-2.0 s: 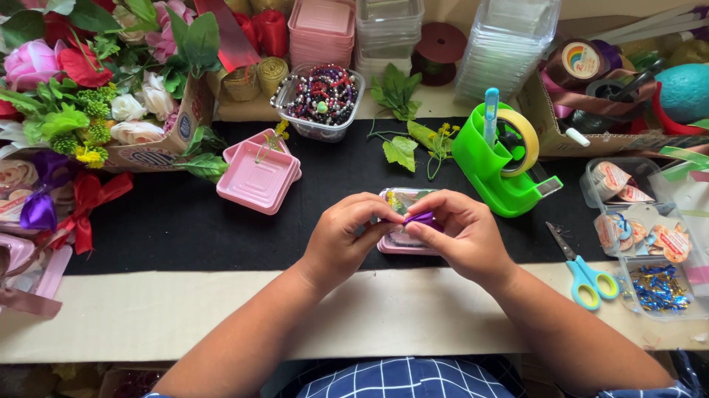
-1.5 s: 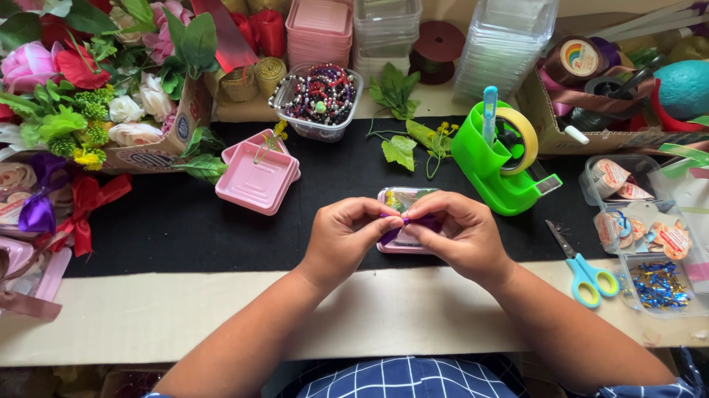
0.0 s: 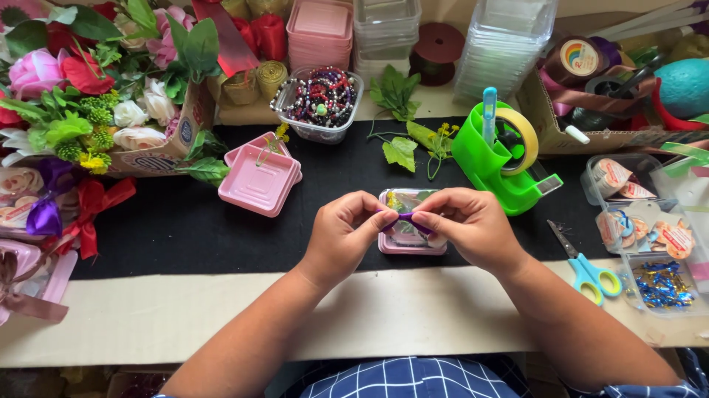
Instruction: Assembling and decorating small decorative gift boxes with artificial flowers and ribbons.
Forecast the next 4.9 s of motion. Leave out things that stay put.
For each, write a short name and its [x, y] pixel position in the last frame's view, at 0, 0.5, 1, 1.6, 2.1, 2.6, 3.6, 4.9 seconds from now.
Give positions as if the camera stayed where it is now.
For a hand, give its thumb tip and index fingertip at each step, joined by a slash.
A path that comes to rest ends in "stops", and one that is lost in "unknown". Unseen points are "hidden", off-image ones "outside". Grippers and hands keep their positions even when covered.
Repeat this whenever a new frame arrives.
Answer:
purple ribbon bow: [405, 219] [400, 220] [397, 216] [398, 214] [399, 215] [396, 208] [424, 231] [550, 214]
strip of clear tape: hidden hidden hidden [533, 170] [531, 200] [561, 196] hidden hidden
left hand: [390, 217]/[389, 218] [388, 225]/[389, 215] [379, 221]/[381, 212] [379, 221]/[380, 211] [380, 223]/[382, 212] [380, 215]/[382, 206] [398, 242]/[405, 234] [388, 266]/[397, 198]
right hand: [422, 219]/[418, 214] [417, 222]/[414, 216] [524, 177]/[523, 178] [552, 183]/[548, 185] [538, 207]/[537, 218] [550, 210]/[547, 209] [410, 243]/[444, 200] [561, 220]/[563, 214]

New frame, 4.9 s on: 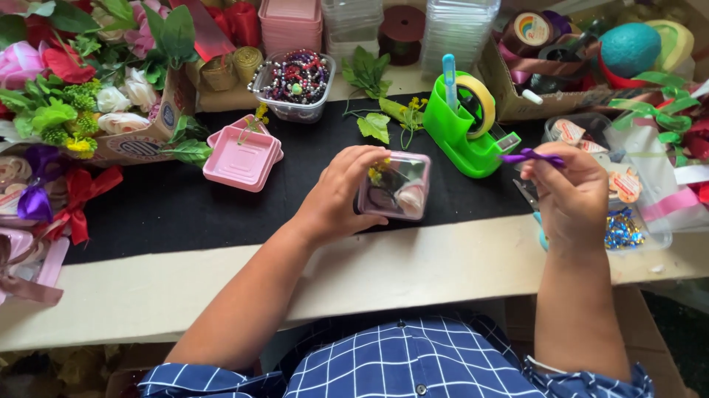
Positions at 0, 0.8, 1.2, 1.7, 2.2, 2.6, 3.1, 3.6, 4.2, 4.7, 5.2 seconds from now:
purple ribbon bow: [530, 157] [405, 220] [399, 209] [401, 207] [398, 212] [396, 216] [406, 204] [409, 203] [402, 205] [397, 207] [334, 192]
pink gift box with clear lid and flowers: [395, 186] [397, 180] [399, 180] [400, 178] [400, 180] [400, 180] [400, 179] [403, 181] [400, 184] [396, 188] [332, 168]
left hand: [381, 223]/[385, 152] [387, 241]/[378, 146] [396, 234]/[397, 158] [397, 228]/[398, 159] [396, 229]/[397, 157] [394, 236]/[397, 157] [397, 210]/[397, 159] [395, 200]/[398, 159] [390, 189]/[394, 163] [395, 238]/[393, 158] [330, 212]/[298, 133]
right hand: [540, 162]/[541, 155] [418, 225]/[417, 217] [406, 216]/[412, 212] [403, 214]/[414, 211] [406, 221]/[410, 217] [405, 223]/[409, 218] [400, 211]/[405, 207] [395, 213]/[416, 183] [388, 219]/[402, 169] [403, 173]/[408, 161] [400, 159]/[409, 138]

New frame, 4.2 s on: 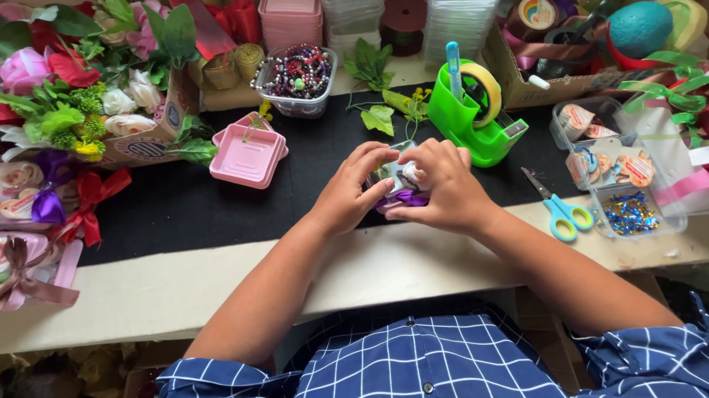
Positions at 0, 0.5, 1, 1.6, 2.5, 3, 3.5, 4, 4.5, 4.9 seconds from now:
purple ribbon bow: [403, 198] [398, 200] [334, 186] [90, 238] [105, 212] stops
pink gift box with clear lid and flowers: [401, 177] [398, 182] [334, 162] [103, 217] [95, 198] [98, 206] stops
pink square tray: [247, 156] [247, 156] [247, 156] [247, 156] [247, 156] [247, 154] [376, 182] [383, 193] [378, 194] [374, 194]
left hand: [390, 183]/[394, 156] [396, 231]/[392, 151] [330, 207]/[295, 129] [116, 242]/[24, 227] [128, 211]/[24, 188] [253, 193]/[246, 191] [374, 204]/[375, 191] [382, 230]/[390, 214] [243, 143]/[235, 135] [246, 137]/[241, 136]
right hand: [389, 212]/[401, 162] [403, 166]/[408, 154] [400, 152]/[409, 130] [394, 157]/[401, 140] [383, 176]/[386, 150] [388, 182]/[392, 159] [392, 189]/[382, 168] [420, 190]/[403, 184] [388, 221]/[379, 194] [387, 202]/[381, 181]

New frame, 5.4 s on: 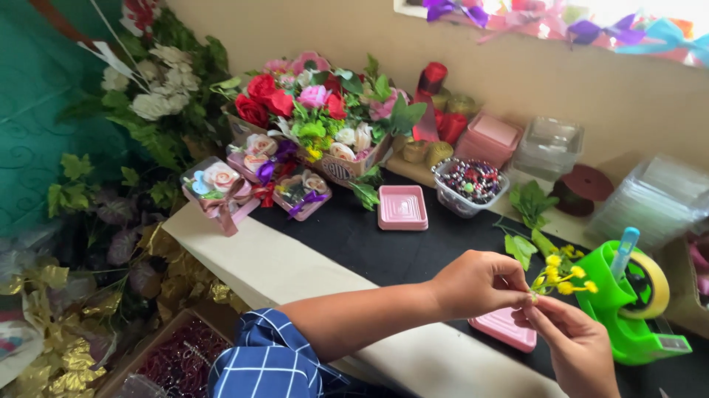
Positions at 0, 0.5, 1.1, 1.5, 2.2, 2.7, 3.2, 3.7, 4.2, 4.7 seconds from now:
thin sprig of small yellow flowers: [558, 279] [557, 265] [552, 264] [555, 264] [545, 258] [548, 252] [515, 249] [482, 245] stops
sprig with green buds and yellow flowers: [314, 150] [314, 150] [318, 150] [326, 107] [396, 119] [484, 254] [472, 250] [505, 267] [510, 279] [502, 294]
left hand: [527, 303]/[519, 300] [401, 163]/[399, 149] [329, 163]/[322, 143] [321, 93]/[323, 94] [383, 97]/[398, 91] [495, 239]/[497, 236] [477, 249]/[471, 233] [519, 292]/[526, 241] [526, 300]/[525, 293] [538, 311]/[531, 298]
right hand: [535, 315]/[529, 301] [544, 310]/[543, 299] [538, 306]/[539, 296] [541, 306]/[541, 296] [540, 304]/[535, 291] [552, 300]/[550, 290] [510, 262]/[513, 253] [532, 303]/[524, 295] [533, 308]/[536, 304] [553, 303]/[560, 298]

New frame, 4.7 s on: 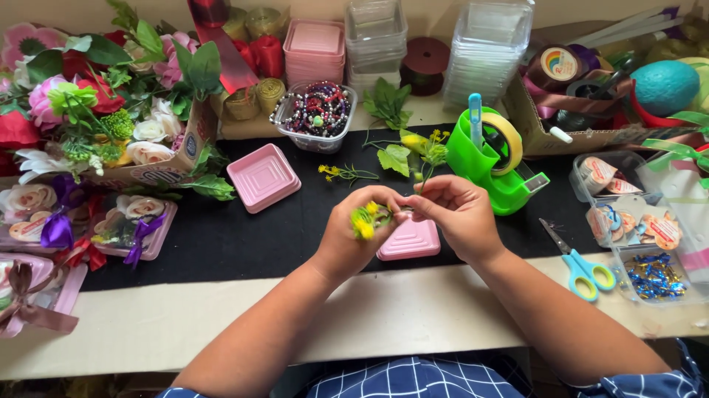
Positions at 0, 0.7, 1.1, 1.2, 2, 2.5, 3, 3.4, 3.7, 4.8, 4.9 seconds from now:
sprig with green buds and yellow flowers: [372, 218] [370, 200] [385, 207] [388, 211] [416, 234] [418, 237] [420, 239] [421, 240] [420, 238] [418, 234] [418, 232]
strip of clear tape: hidden hidden hidden hidden hidden hidden [512, 173] [522, 164] [525, 176] [448, 236] hidden
left hand: [405, 219]/[395, 211] [398, 213]/[387, 206] [393, 216]/[378, 184] [395, 225]/[389, 201] [406, 240]/[407, 234] [406, 241]/[408, 239] [405, 242]/[406, 239] [404, 243]/[406, 239] [404, 242]/[406, 238] [403, 237]/[405, 232] [403, 236]/[405, 231]
right hand: [419, 200]/[423, 192] [410, 214]/[406, 202] [424, 226]/[422, 216] [425, 231]/[420, 220] [431, 232]/[426, 219] [491, 176]/[490, 165] [515, 176]/[514, 182] [538, 177]/[531, 182] [549, 190]/[543, 195] [464, 239]/[441, 189] [445, 229]/[415, 195]

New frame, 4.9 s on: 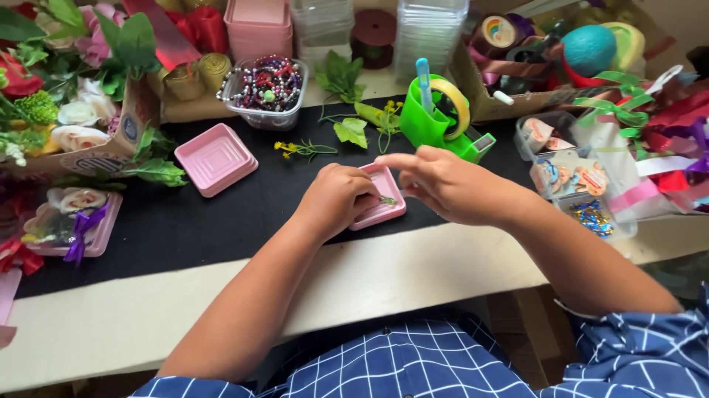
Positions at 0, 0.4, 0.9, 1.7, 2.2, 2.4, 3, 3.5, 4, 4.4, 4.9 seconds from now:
sprig with green buds and yellow flowers: [384, 200] [384, 200] [383, 200] [382, 201] [370, 197] [364, 195] [348, 189] [354, 182] [364, 184] [361, 178] [363, 188]
left hand: [370, 206]/[372, 200] [374, 203]/[371, 196] [369, 205]/[373, 193] [372, 208]/[368, 202] [370, 209]/[370, 203] [371, 207]/[369, 200] [313, 167]/[322, 156] [350, 196]/[351, 173] [358, 198]/[365, 187] [359, 208]/[366, 195] [358, 192]/[367, 177]
right hand: [411, 193]/[379, 161] [390, 197]/[368, 192] [381, 197]/[366, 194] [389, 195]/[376, 176] [379, 185]/[365, 167] [384, 189]/[380, 180] [392, 234]/[383, 207] [390, 234]/[379, 207] [391, 232]/[382, 207] [386, 233]/[376, 204] [386, 220]/[377, 204]

